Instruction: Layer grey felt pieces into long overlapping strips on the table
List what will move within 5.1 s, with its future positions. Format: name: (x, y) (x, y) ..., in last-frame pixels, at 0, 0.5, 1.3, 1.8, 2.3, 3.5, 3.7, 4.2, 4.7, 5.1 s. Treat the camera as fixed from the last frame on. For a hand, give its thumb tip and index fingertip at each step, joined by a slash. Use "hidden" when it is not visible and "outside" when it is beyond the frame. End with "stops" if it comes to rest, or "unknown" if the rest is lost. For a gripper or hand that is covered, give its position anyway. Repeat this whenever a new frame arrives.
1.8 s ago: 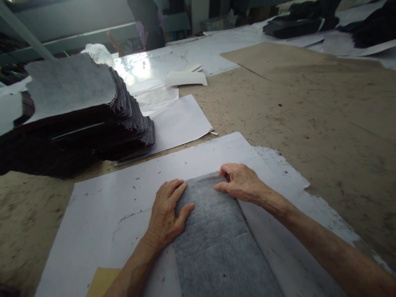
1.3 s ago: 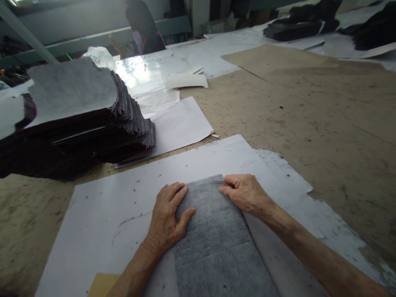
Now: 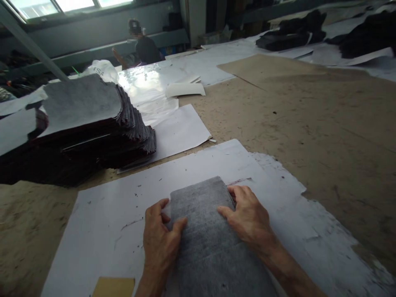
stack of grey felt pieces: (215, 243) (210, 244) (210, 244) (212, 246) (211, 245) (211, 245) (212, 245) (211, 246) (209, 246) (212, 257)
left hand: (179, 215)/(166, 202) (172, 207)/(172, 196) (173, 208)/(169, 195) (174, 209)/(173, 196) (175, 210)/(173, 198) (178, 212)/(172, 216) (178, 219)/(167, 234) (176, 222)/(165, 238) (176, 219)/(167, 220) (178, 216)/(167, 212)
right hand: (222, 204)/(225, 193) (221, 199)/(217, 185) (221, 200)/(216, 186) (220, 206)/(227, 204) (224, 209)/(238, 219) (223, 208)/(226, 197) (225, 207)/(235, 214) (226, 205)/(232, 215) (225, 207)/(234, 204) (222, 209)/(228, 206)

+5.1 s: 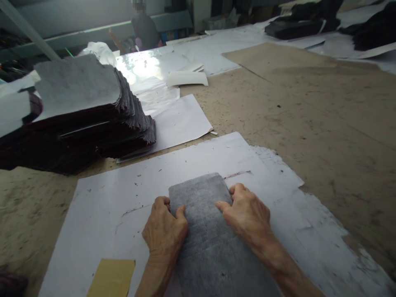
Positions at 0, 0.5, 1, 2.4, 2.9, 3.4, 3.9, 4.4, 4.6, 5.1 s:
stack of grey felt pieces: (212, 243) (217, 247) (220, 236) (221, 223) (225, 227) (229, 232) (221, 235) (223, 228) (224, 231) (220, 217)
left hand: (179, 204)/(169, 201) (182, 204)/(171, 198) (195, 198)/(196, 192) (199, 202)/(194, 196) unknown
right hand: (223, 199)/(228, 196) (224, 200)/(224, 196) (232, 195)/(225, 187) (227, 191)/(224, 178) unknown

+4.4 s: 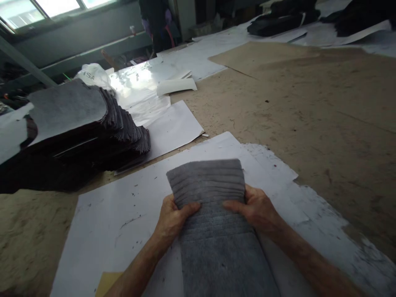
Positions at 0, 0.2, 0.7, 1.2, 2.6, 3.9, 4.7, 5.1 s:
stack of grey felt pieces: (217, 231) (217, 233) (214, 220) (213, 216) (207, 217) (211, 215) (209, 207) (210, 207)
left hand: (201, 205)/(199, 198) (201, 208)/(198, 200) (199, 199)/(194, 190) (191, 190)/(188, 183) (210, 221)/(193, 192) (179, 186)/(178, 191) (178, 186)/(177, 178) (181, 184)/(178, 172)
right hand: (224, 204)/(222, 191) (225, 202)/(224, 193) (220, 191)/(218, 181) (218, 184)/(218, 180) (210, 200)/(209, 183) (215, 172)/(216, 175) (216, 173)/(214, 169) (213, 174)/(212, 159)

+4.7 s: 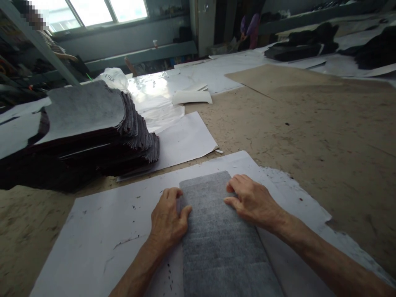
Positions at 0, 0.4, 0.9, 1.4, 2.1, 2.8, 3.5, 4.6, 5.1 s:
stack of grey felt pieces: (220, 239) (220, 239) (218, 236) (218, 234) (218, 235) (219, 247) (217, 273) (221, 269) (227, 272)
left hand: (185, 206)/(184, 197) (189, 205)/(186, 189) (183, 200)/(180, 209) (183, 198)/(180, 208) (183, 198)/(180, 208) (184, 198)/(180, 207) (194, 275)/(182, 237) (196, 231)/(196, 209) (194, 228)/(183, 228)
right hand: (229, 198)/(228, 192) (226, 198)/(225, 180) (232, 191)/(241, 199) (231, 188)/(238, 196) (230, 189)/(237, 188) (228, 189)/(237, 185) (222, 295)/(217, 242) (225, 225)/(224, 202) (227, 220)/(238, 212)

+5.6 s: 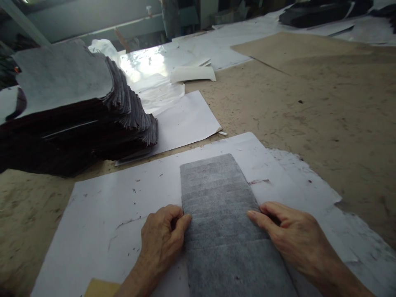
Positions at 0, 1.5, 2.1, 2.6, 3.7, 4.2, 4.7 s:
stack of grey felt pieces: (229, 249) (235, 282) (236, 276) (238, 276) hidden hidden outside
left hand: (187, 214)/(180, 228) outside/(215, 256) (201, 230)/(200, 211) (201, 239)/(194, 240) outside unknown
right hand: (250, 210)/(267, 228) outside/(245, 265) (244, 224)/(238, 205) (245, 225)/(245, 211) unknown

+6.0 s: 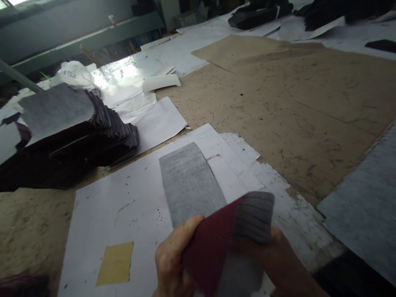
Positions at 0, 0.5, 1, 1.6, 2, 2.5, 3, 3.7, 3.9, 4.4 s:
stack of grey felt pieces: (229, 243) (214, 241) (211, 244) stops
left hand: (203, 234)/(200, 220) (197, 226)/(199, 224) (182, 225)/(172, 212) (196, 263)/(196, 243) (197, 265)/(194, 247) (200, 271)/(197, 254) (191, 259)/(194, 253) (184, 238)/(180, 248) (183, 236)/(181, 247) (184, 236)/(179, 234)
right hand: (233, 236)/(223, 225) (227, 232)/(226, 219) (226, 224)/(234, 206) (230, 228)/(235, 228) (233, 223)/(238, 233) (231, 223)/(242, 237) (232, 223)/(240, 234) (237, 222)/(239, 229) (236, 222)/(240, 232) (236, 223)/(235, 217)

